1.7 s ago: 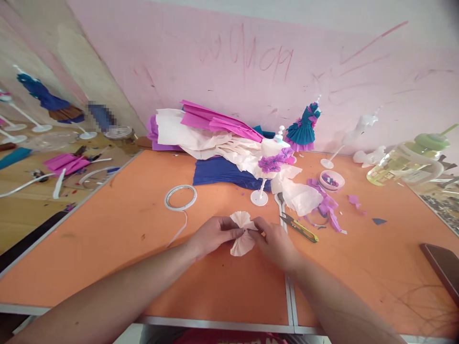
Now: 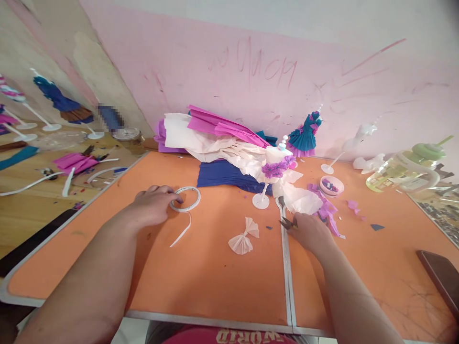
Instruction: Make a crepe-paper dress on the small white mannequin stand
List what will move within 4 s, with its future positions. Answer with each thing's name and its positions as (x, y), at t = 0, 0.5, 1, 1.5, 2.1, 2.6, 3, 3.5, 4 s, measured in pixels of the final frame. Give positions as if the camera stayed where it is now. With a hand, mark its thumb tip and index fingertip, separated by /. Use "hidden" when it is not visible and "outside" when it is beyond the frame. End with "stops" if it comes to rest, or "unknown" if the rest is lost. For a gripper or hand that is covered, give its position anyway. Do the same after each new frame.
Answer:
white tape roll: (186, 199) (221, 203) (234, 217) (239, 220) (233, 220) (205, 190) (216, 203) (228, 217) (229, 215)
yellow-handled thread snips: (289, 225) (282, 228) (267, 240) (270, 244) (268, 241) (265, 241) (267, 230) (247, 241) (269, 241)
left hand: (175, 210)/(181, 202) (217, 218)/(216, 216) (242, 239)/(233, 233) (241, 232)/(236, 239) (248, 262)/(246, 213) (218, 215)/(218, 190) unknown
right hand: (293, 229)/(298, 231) (269, 229)/(273, 223) (246, 245)/(251, 252) (244, 258)/(245, 254) (245, 252)/(250, 251) (262, 238)/(257, 220) (269, 230)/(266, 229) (247, 243)/(249, 239) (246, 249)/(247, 237)

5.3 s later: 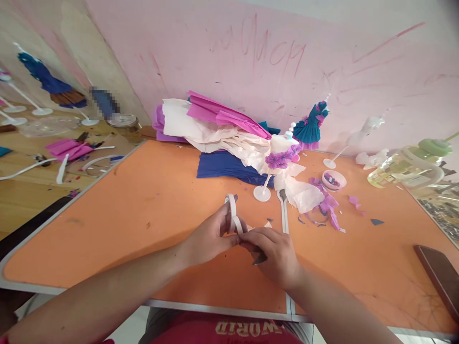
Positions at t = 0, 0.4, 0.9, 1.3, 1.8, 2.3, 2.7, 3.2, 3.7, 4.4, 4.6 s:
white tape roll: (231, 213) (232, 213) (236, 220) (239, 230) (242, 234) (245, 238) (247, 234) (248, 234) (249, 232) (246, 238) (244, 235)
yellow-handled thread snips: (259, 257) (268, 238) (264, 264) (261, 248) (277, 257) (274, 249) (281, 243) (267, 260) (268, 246) (271, 244) (283, 245)
left hand: (246, 234)/(242, 199) (241, 229)/(240, 201) (248, 237)/(251, 215) (250, 256)/(254, 236) unknown
right hand: (252, 242)/(241, 239) (272, 227)/(261, 225) (260, 241)/(244, 234) (257, 239)/(245, 229) (262, 236)/(257, 231) (254, 238)/(252, 234) (262, 233)/(259, 223) (261, 239)/(253, 235) (260, 240)/(257, 241) (261, 237)/(255, 237) (271, 232)/(260, 220)

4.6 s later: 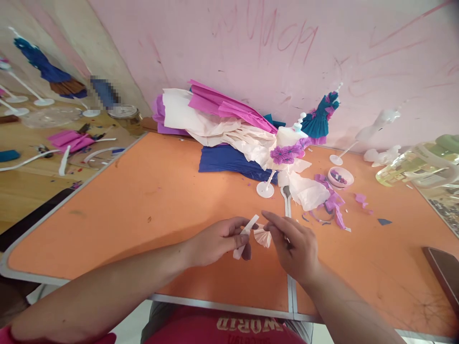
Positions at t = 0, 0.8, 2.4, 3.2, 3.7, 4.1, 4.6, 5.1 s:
white tape roll: (247, 233) (250, 222) (250, 224) (249, 221) (244, 223) (240, 225) (201, 195) (201, 195)
yellow-handled thread snips: (288, 246) (259, 238) (255, 241) (255, 235) (256, 233) (254, 231) (273, 215) (260, 225)
left hand: (252, 233)/(258, 232) (251, 239)/(261, 227) (252, 242)/(266, 231) (251, 237)/(261, 225) (249, 236)/(258, 229) (246, 236)/(254, 229) (213, 210)/(214, 208) (253, 227)/(250, 222)
right hand: (275, 231)/(264, 218) (262, 235)/(261, 238) (253, 245)/(251, 237) (251, 237)/(256, 233) (251, 236)/(259, 235) (251, 231)/(259, 232) (272, 217)/(277, 212) (260, 230)/(265, 224)

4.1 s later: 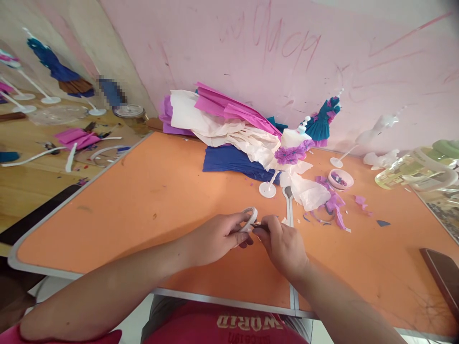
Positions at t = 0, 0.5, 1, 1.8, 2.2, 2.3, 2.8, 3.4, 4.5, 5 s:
pale pink crepe-paper bow: (284, 223) (284, 223) (284, 223) (284, 223) (284, 223) (284, 223) (284, 223) (271, 233) (248, 236) (250, 239)
white tape roll: (247, 221) (207, 193) stops
yellow-handled thread snips: (260, 227) (276, 213) (263, 222) (305, 218) (319, 230) stops
left hand: (252, 232)/(259, 226) (218, 208)/(219, 206) (258, 223)/(254, 219) (252, 214)/(250, 218) (254, 217)/(259, 219) (254, 218)/(260, 219) (256, 222)/(264, 222) (268, 235)/(267, 220) (255, 233)/(257, 234) (259, 235)/(256, 235)
right hand: (256, 228)/(263, 229) (276, 215)/(280, 211) (264, 227)/(269, 222) (306, 220)/(312, 221) (273, 225)/(269, 219) (268, 227)/(264, 222) (270, 224)/(268, 226) (278, 208)/(275, 209) (264, 232)/(261, 234) (264, 230)/(265, 231)

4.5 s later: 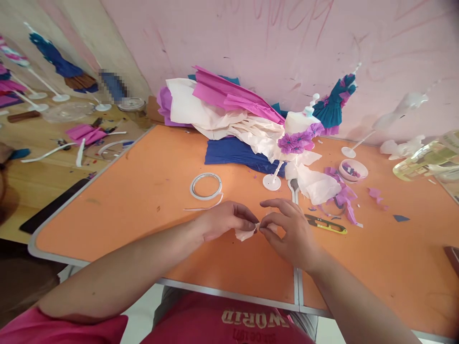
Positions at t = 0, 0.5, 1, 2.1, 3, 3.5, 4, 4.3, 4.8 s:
pale pink crepe-paper bow: (249, 230) (251, 234) (247, 237) (240, 237) (261, 227) (261, 219) (262, 227) (264, 223) (258, 219)
left hand: (256, 228)/(258, 228) (260, 230)/(257, 230) (256, 230)/(256, 231) (254, 233)/(254, 233) (261, 222)/(253, 228) (259, 222)/(252, 222) (257, 209)/(260, 208) (259, 211)/(258, 210) (260, 206)/(260, 209)
right hand: (265, 227)/(263, 229) (266, 224)/(266, 226) (261, 228)/(258, 230) (267, 233)/(255, 237) (257, 226)/(262, 225) (264, 228)/(261, 204) (263, 219)/(261, 212) (264, 216)/(266, 212) (264, 215)/(266, 214)

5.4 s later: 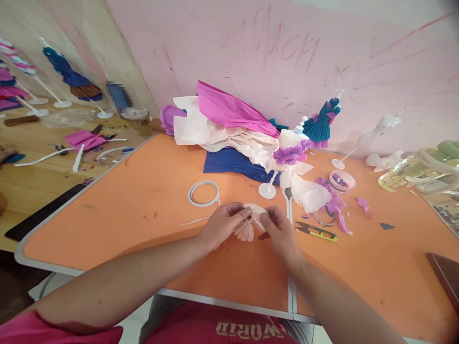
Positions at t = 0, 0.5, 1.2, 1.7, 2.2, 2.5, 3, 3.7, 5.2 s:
pale pink crepe-paper bow: (251, 220) (255, 215) (259, 222) (257, 211) (258, 222) (254, 224) (258, 216) (259, 214) (254, 214)
left hand: (253, 208)/(253, 217) (258, 222)/(258, 222) (253, 220)/(251, 225) (253, 215)/(254, 216) (254, 223)/(255, 208) (256, 221)/(254, 227) (255, 214)/(260, 218) (257, 215)/(255, 218) (256, 215)/(252, 215)
right hand: (262, 213)/(263, 218) (264, 213)/(261, 208) (259, 221)/(259, 219) (256, 223)/(255, 216) (266, 230)/(264, 232) (260, 226)/(257, 221) (261, 213)/(260, 215) (260, 215)/(263, 220) (267, 215)/(266, 220)

